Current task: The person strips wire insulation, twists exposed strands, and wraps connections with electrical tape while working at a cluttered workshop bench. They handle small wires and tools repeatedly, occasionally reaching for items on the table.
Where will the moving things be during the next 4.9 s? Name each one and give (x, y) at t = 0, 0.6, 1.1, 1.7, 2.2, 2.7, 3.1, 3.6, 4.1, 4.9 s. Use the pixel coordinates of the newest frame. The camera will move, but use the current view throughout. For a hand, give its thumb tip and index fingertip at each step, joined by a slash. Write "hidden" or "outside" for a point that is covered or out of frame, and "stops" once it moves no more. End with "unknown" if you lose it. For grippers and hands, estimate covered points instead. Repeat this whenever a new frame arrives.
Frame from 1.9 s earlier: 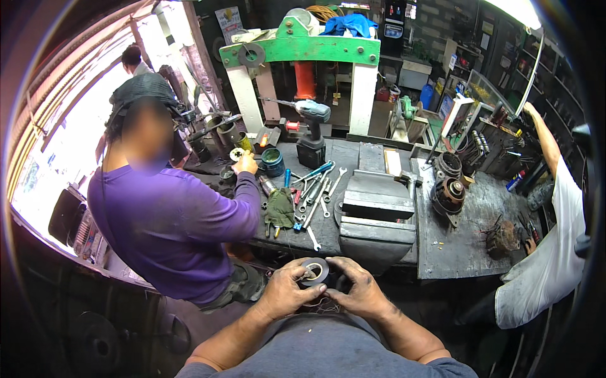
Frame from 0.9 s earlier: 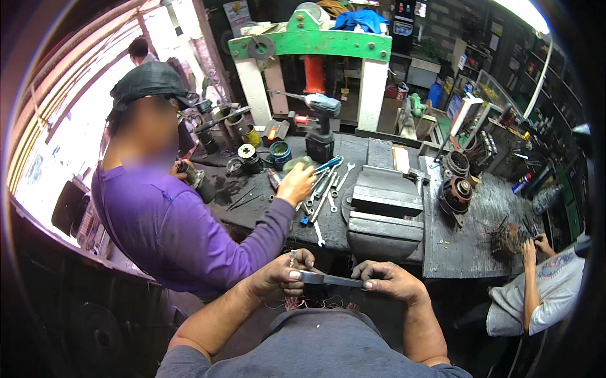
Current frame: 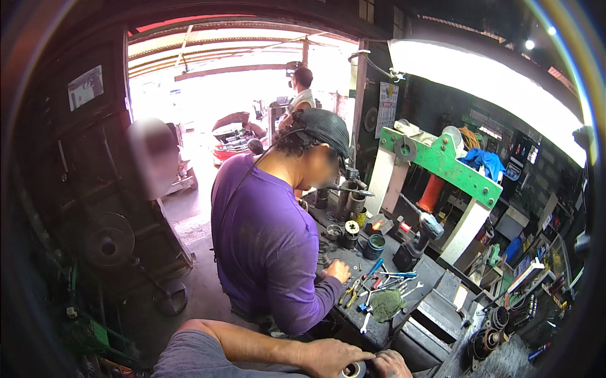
black electrical tape roll: (353, 370) (380, 337) (436, 314) stops
thin wires with connector: hidden hidden hidden (379, 361) (368, 357) (382, 361) (374, 367) (360, 369) (358, 365) (362, 363)
left hand: outside/(368, 360) (385, 352)/(387, 325) (432, 325)/(434, 293) (373, 362)/(383, 348) (364, 358)/(367, 356) (370, 365)/(379, 360) (364, 369)/(371, 365) (357, 369)/(355, 368) (356, 363)/(355, 365) (356, 363)/(357, 360)
right hand: (372, 371)/(372, 364) outside outside (382, 359)/(378, 361) (368, 360)/(368, 359) (378, 364)/(375, 364) (370, 370)/(367, 373) (366, 370)/(361, 375) (361, 368)/(355, 370) (363, 367)/(372, 357)

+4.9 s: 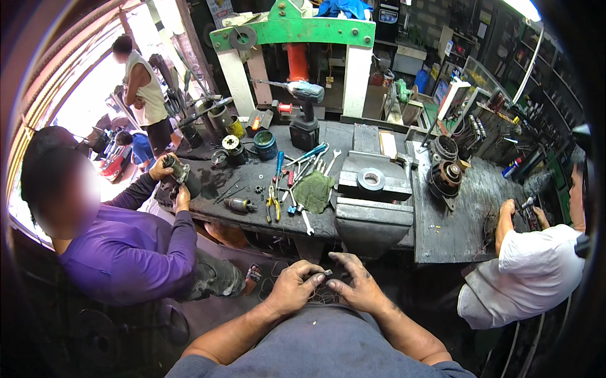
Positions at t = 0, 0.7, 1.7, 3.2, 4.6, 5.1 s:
thin wires with connector: (328, 273) (321, 261) (325, 280) (324, 267) (326, 278) (327, 272)
left hand: (322, 276)/(322, 271) (316, 262)/(316, 262) (317, 280)/(319, 278) (318, 266)/(320, 263) (321, 271)/(319, 271) (323, 274)/(321, 271)
right hand: (331, 278)/(332, 261) (327, 280)/(329, 277) (332, 274)/(329, 278) (329, 285)/(329, 281) (329, 278)/(330, 278) (324, 280)/(327, 273)

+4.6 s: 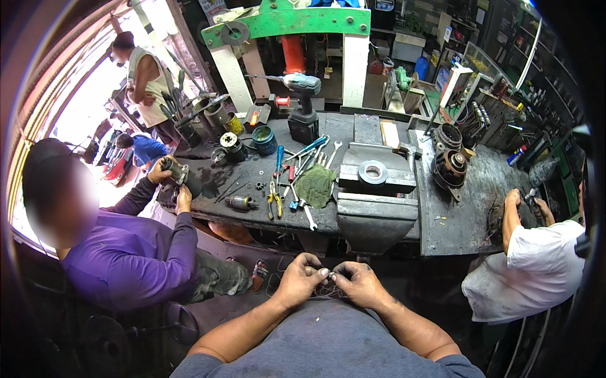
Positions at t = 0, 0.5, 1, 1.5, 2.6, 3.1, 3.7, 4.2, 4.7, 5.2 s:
thin wires with connector: (329, 275) (330, 270) (331, 261) (338, 276) (333, 278) (329, 273) (326, 275) (323, 274) (323, 272) (327, 268)
left hand: (324, 269)/(323, 268) (326, 271)/(325, 268) (327, 260)/(326, 258) (336, 279)/(339, 271) (330, 275)/(329, 270) (325, 274)/(325, 272) (325, 282)/(322, 274) (321, 277)/(320, 268) (319, 267)/(317, 261) (325, 270)/(327, 259)
right hand: (332, 276)/(334, 275) (328, 278)/(330, 271) (330, 275)/(335, 272) (341, 277)/(339, 281) (336, 279)/(337, 278) (331, 282)/(333, 260) (330, 275)/(331, 269) (328, 276)/(327, 272) (330, 281)/(333, 279) (328, 276)/(325, 273)

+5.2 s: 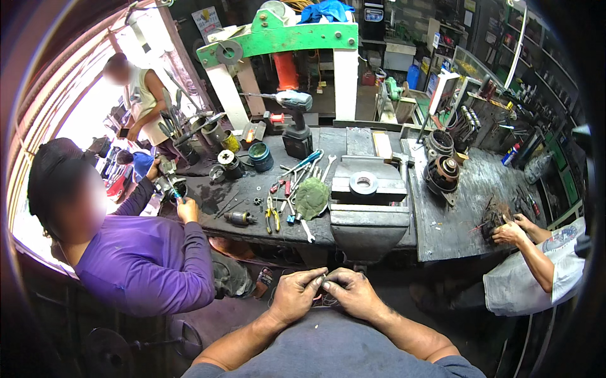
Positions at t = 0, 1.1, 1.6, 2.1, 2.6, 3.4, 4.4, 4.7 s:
thin wires with connector: (324, 277) (323, 273) (323, 275) (325, 275) (317, 268) hidden (327, 262) (325, 265)
left hand: (322, 279)/(324, 268) (318, 273)/(318, 267) (320, 275)/(321, 269) (321, 275)/(325, 267) (311, 268)/(311, 262) (325, 268)/(328, 260) (323, 263)/(323, 255) (321, 270)/(325, 261)
right hand: (325, 285)/(322, 282) (326, 276)/(329, 273) (326, 285)/(327, 279) (327, 282)/(326, 275) (319, 276)/(321, 271) (328, 273)/(325, 266) stops

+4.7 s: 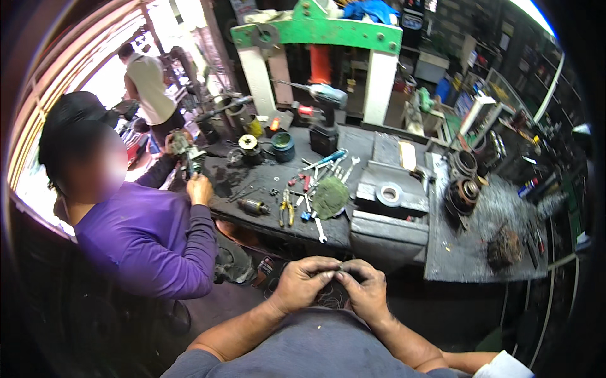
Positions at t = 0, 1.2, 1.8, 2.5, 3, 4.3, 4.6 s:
thin wires with connector: (337, 271) (346, 261) (353, 261) (343, 268) stops
left hand: (333, 275)/(338, 267) (342, 261)/(344, 258) (347, 268)/(354, 255) (338, 263)/(337, 258) (341, 273)/(345, 263) stops
right hand: (339, 275)/(339, 271) (348, 266)/(350, 264) (353, 266)/(352, 262) (346, 277)/(350, 275) (345, 276)/(345, 268) (342, 277)/(342, 268) (338, 281)/(339, 268)

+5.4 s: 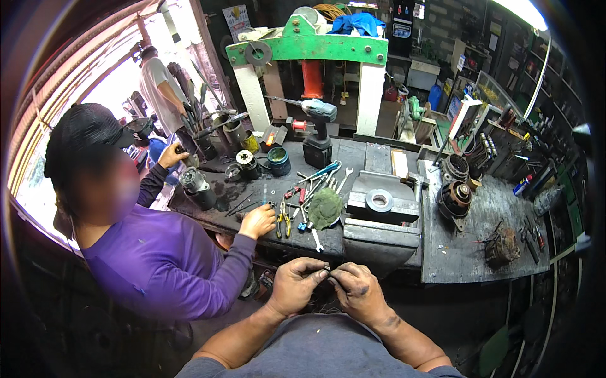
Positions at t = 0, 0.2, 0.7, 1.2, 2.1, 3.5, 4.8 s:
thin wires with connector: (328, 269) (330, 268) (328, 268) (330, 256) (366, 278) (431, 294) (336, 293)
small blue relay: (302, 227) (302, 227) (302, 227) (302, 227) (302, 227) (263, 238) (320, 290)
left hand: (323, 273)/(324, 266) (324, 273)/(328, 265) (322, 269)/(325, 257) (324, 262)/(322, 244) (355, 259)/(356, 239) (274, 245)/(268, 235) (326, 299)/(328, 279)
right hand: (332, 282)/(331, 275) (331, 277)/(330, 269) (328, 283)/(328, 267) (329, 269)/(333, 280) (371, 281)/(371, 279) (466, 270)/(458, 269) (342, 294)/(343, 293)

